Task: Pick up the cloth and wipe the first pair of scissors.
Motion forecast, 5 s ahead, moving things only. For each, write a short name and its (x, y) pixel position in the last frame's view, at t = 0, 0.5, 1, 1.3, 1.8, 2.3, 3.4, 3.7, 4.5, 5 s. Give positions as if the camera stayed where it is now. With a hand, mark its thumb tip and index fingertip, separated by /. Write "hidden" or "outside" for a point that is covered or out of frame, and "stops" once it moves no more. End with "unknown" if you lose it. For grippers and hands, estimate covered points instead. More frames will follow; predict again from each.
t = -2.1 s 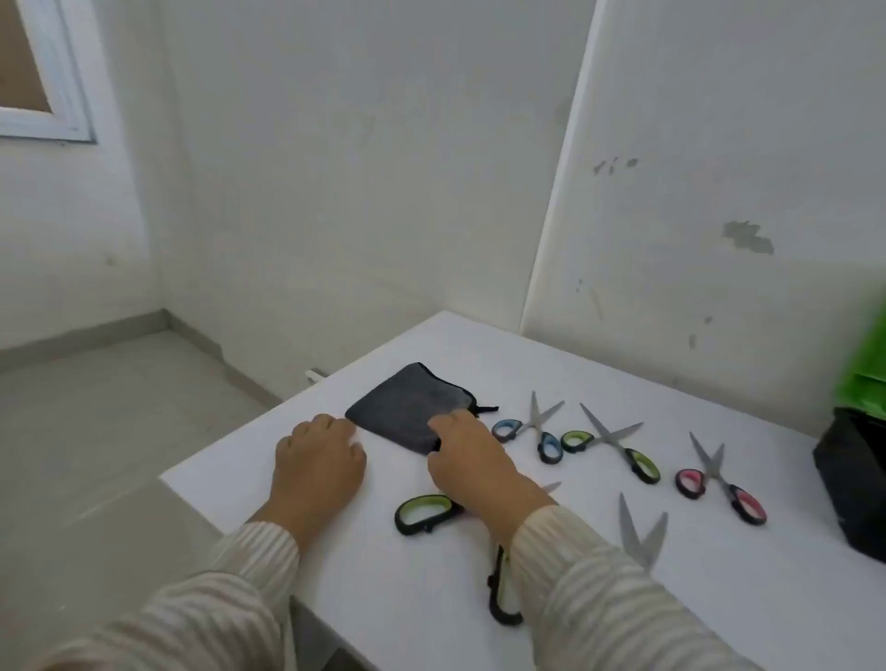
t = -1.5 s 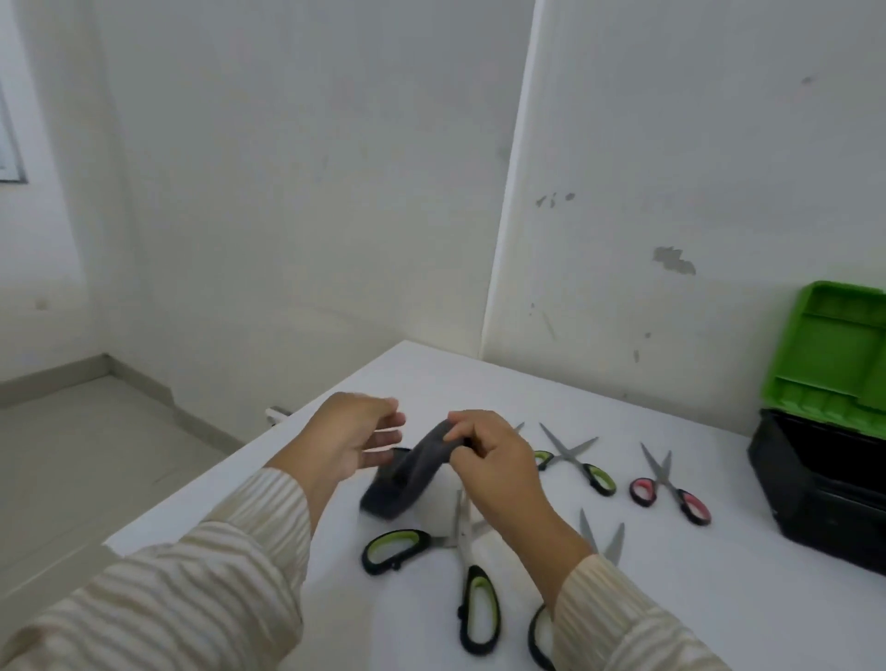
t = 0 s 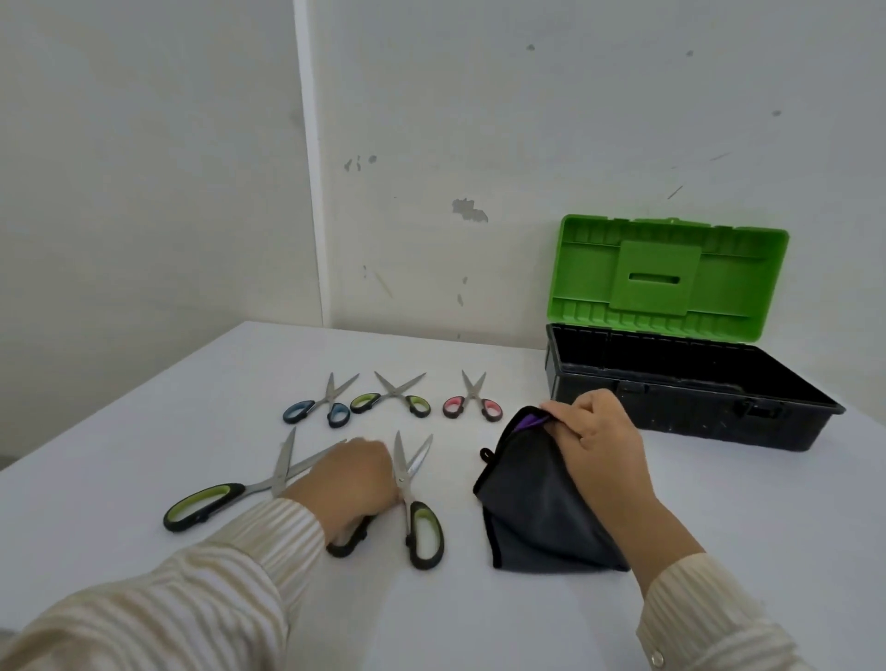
dark grey and purple cloth: (540, 498) (520, 496) (496, 504) (514, 479) (491, 496) (492, 505) (507, 505) (513, 506) (491, 501) (497, 475)
large black and green scissors: (403, 484) (398, 430) (423, 408) (428, 421) (439, 425) (440, 431) (441, 437) (432, 419) (425, 398) (440, 424)
left hand: (397, 478)/(380, 472) (391, 450)/(395, 441) (422, 413)/(423, 426) (426, 426)/(425, 443) (441, 430)/(432, 455) (442, 433)/(432, 458) (441, 442)/(432, 461) (432, 424)/(430, 443) (427, 405)/(438, 416) (434, 424)/(437, 442)
right hand: (554, 417)/(540, 398) (526, 426)/(493, 410) (459, 438)/(449, 429) (494, 387)/(497, 366) (449, 403)/(443, 396) (453, 408)/(448, 394) (469, 406)/(460, 391) (448, 436)/(445, 438) (440, 420)/(444, 439) (479, 407)/(465, 379)

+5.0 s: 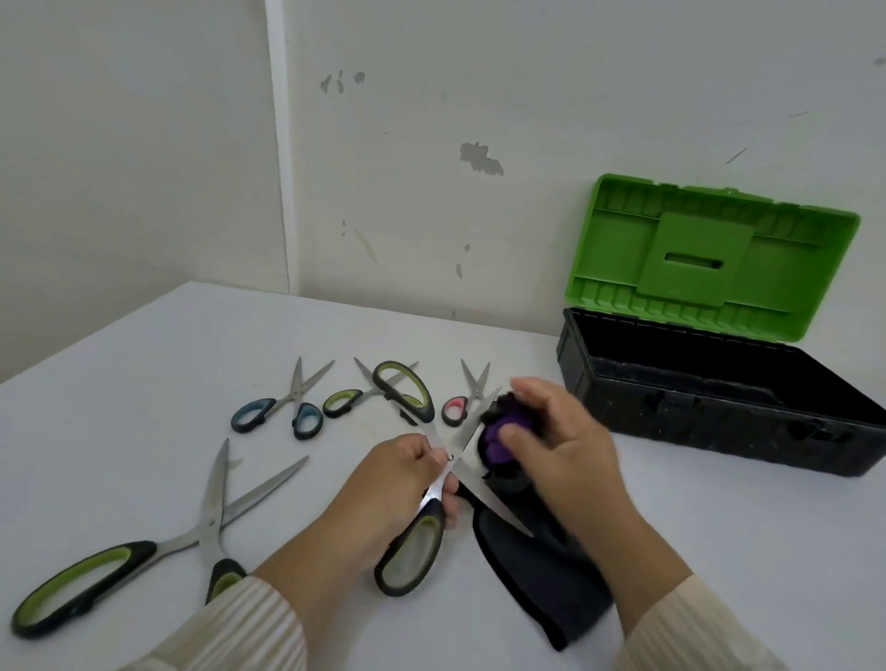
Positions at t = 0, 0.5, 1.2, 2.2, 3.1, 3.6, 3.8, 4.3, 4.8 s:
dark grey and purple cloth: (536, 540) (528, 565) (525, 565) (535, 550) (519, 558) (512, 567) (510, 558) (524, 570) (548, 527)
large black and green scissors: (451, 455) (460, 461) (455, 458) (451, 432) (437, 458) (441, 466) (452, 468) (449, 471) (460, 481)
left hand: (441, 449)/(445, 476) (451, 454)/(446, 478) (443, 454)/(443, 481) (433, 438)/(446, 428) (455, 482)/(451, 499) (454, 477)/(445, 501) (456, 476)/(445, 504) (455, 481)/(445, 504) (460, 484)/(450, 508)
right hand: (504, 432)/(493, 400) (474, 435)/(462, 420) (469, 435)/(454, 423) (489, 428)/(475, 458) (460, 452)/(439, 418) (451, 445)/(435, 434) (464, 434)/(450, 425) (468, 453)/(455, 441) (543, 403)/(529, 378)

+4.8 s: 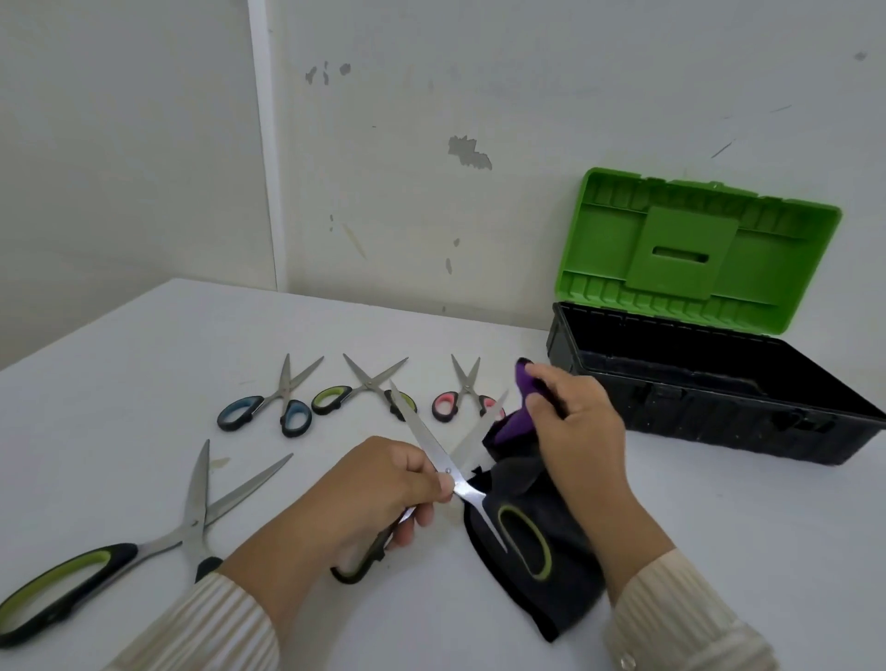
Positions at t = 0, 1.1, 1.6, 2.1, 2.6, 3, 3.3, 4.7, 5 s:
dark grey and purple cloth: (537, 519) (531, 531) (514, 568) (509, 560) (541, 522) (507, 556) (507, 566) (533, 539) (533, 539)
large black and green scissors: (450, 475) (380, 406) (438, 460) (440, 461) (449, 454) (441, 450) (434, 455) (491, 393) (580, 429)
left hand: (450, 478)/(440, 502) (391, 412)/(406, 425) (438, 488)/(456, 497) (438, 470)/(450, 481) (432, 470)/(445, 483) (435, 471)/(447, 478) (436, 473)/(449, 479) (441, 435)/(464, 422) (486, 388)/(534, 417)
right hand: (532, 396)/(518, 371) (505, 426)/(500, 423) (443, 461)/(422, 450) (451, 447)/(435, 437) (571, 378)/(565, 360) (448, 427)/(436, 418) (445, 448)/(432, 447) (526, 409)/(508, 354) (580, 430)/(559, 421)

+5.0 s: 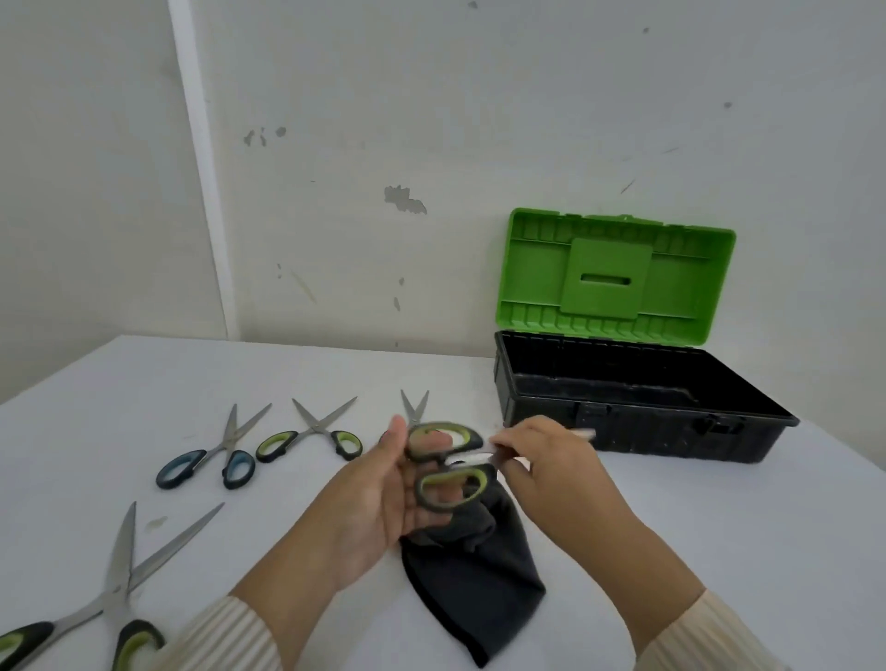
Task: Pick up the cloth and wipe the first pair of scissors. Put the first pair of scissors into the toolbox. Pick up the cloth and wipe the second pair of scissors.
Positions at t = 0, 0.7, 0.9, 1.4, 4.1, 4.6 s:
dark grey and purple cloth: (473, 567) (473, 567) (473, 567) (473, 567) (442, 589) (470, 548)
large black and green scissors: (496, 455) (568, 376) (552, 384) (566, 388) stops
large black and green scissors: (113, 599) (113, 599) (113, 599) (113, 599) (402, 500) (411, 508)
left hand: (410, 424)/(459, 448) (523, 472)/(516, 458) (521, 471)/(516, 453) (451, 435)/(465, 407) (394, 505)/(386, 530) (395, 512)/(385, 537)
right hand: (504, 455)/(486, 448) (587, 368)/(591, 377) (565, 378)/(573, 385) (504, 417)/(490, 414) (400, 471)/(388, 460) (476, 421)/(469, 408)

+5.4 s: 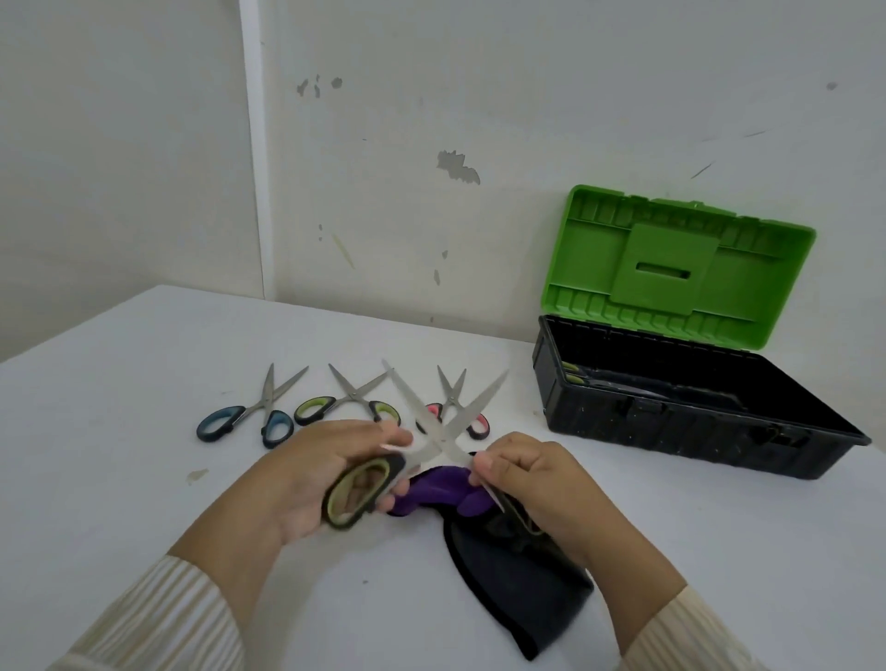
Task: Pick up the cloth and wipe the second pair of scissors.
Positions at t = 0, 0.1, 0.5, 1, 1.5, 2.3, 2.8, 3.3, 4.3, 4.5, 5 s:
dark grey and purple cloth: (512, 560) (512, 560) (512, 560) (503, 577) (498, 577) (508, 571) (509, 551) (509, 551) (497, 571) (488, 573) (498, 570)
large black and green scissors: (443, 440) (450, 424) (408, 422) (437, 472) (440, 471) (439, 461) (458, 434) (410, 438) (438, 466) (434, 466) (443, 481)
left hand: (403, 429)/(413, 451) (361, 377)/(398, 407) (416, 440)/(424, 443) (437, 484)/(455, 490) (438, 474)/(451, 489) (425, 468)/(449, 480) (390, 464)/(437, 432) (413, 441)/(414, 466) (444, 464)/(429, 501) (443, 464)/(428, 500) (445, 475)/(424, 513)
right hand: (474, 449)/(468, 477) (473, 439)/(465, 472) (447, 476)/(443, 487) (453, 466)/(431, 443) (451, 457)/(437, 448) (469, 437)/(451, 425) (521, 399)/(470, 432) (496, 452)/(483, 480) (453, 444)/(440, 428) (449, 451)/(437, 437) (460, 455)/(448, 447)

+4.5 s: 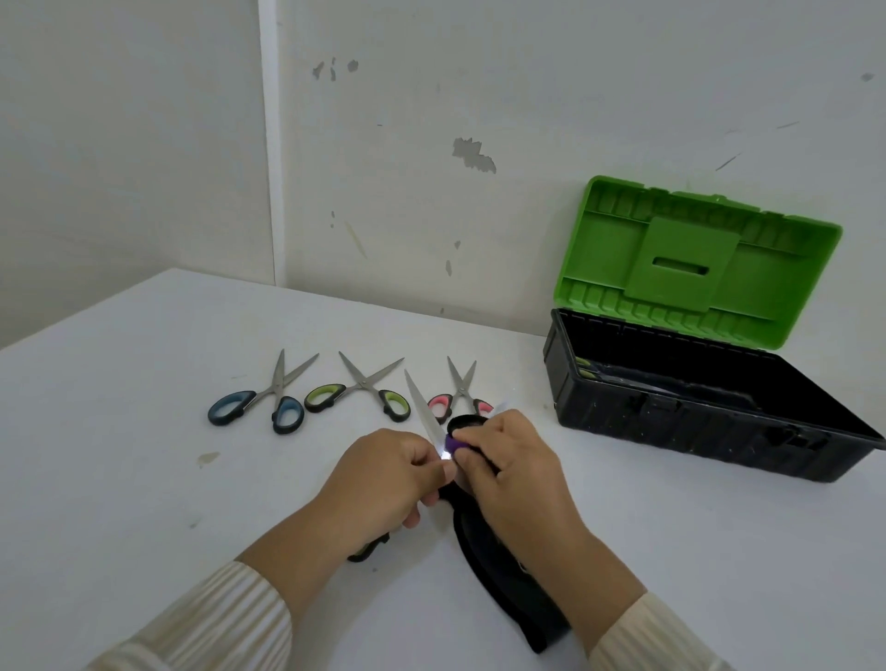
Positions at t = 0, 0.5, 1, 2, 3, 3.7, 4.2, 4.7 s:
dark grey and purple cloth: (498, 564) (508, 563) (520, 561) (529, 521) (535, 521) (526, 537) (509, 560) (509, 560)
large black and green scissors: (446, 457) (454, 471) (446, 438) (449, 424) (472, 446) (422, 399) (442, 385) (478, 380)
left hand: (455, 454)/(439, 490) (456, 465)/(434, 502) (438, 437)/(441, 457) (436, 436)/(446, 445) (458, 463)/(485, 461) (417, 421)/(433, 411) (359, 360)/(375, 369) (445, 433)/(468, 420)
right hand: (460, 441)/(448, 428) (472, 446)/(460, 437) (469, 463)/(471, 485) (563, 408)/(562, 374) (583, 391)/(582, 373) (544, 432)/(535, 438) (460, 461)/(444, 461) (482, 437)/(466, 427)

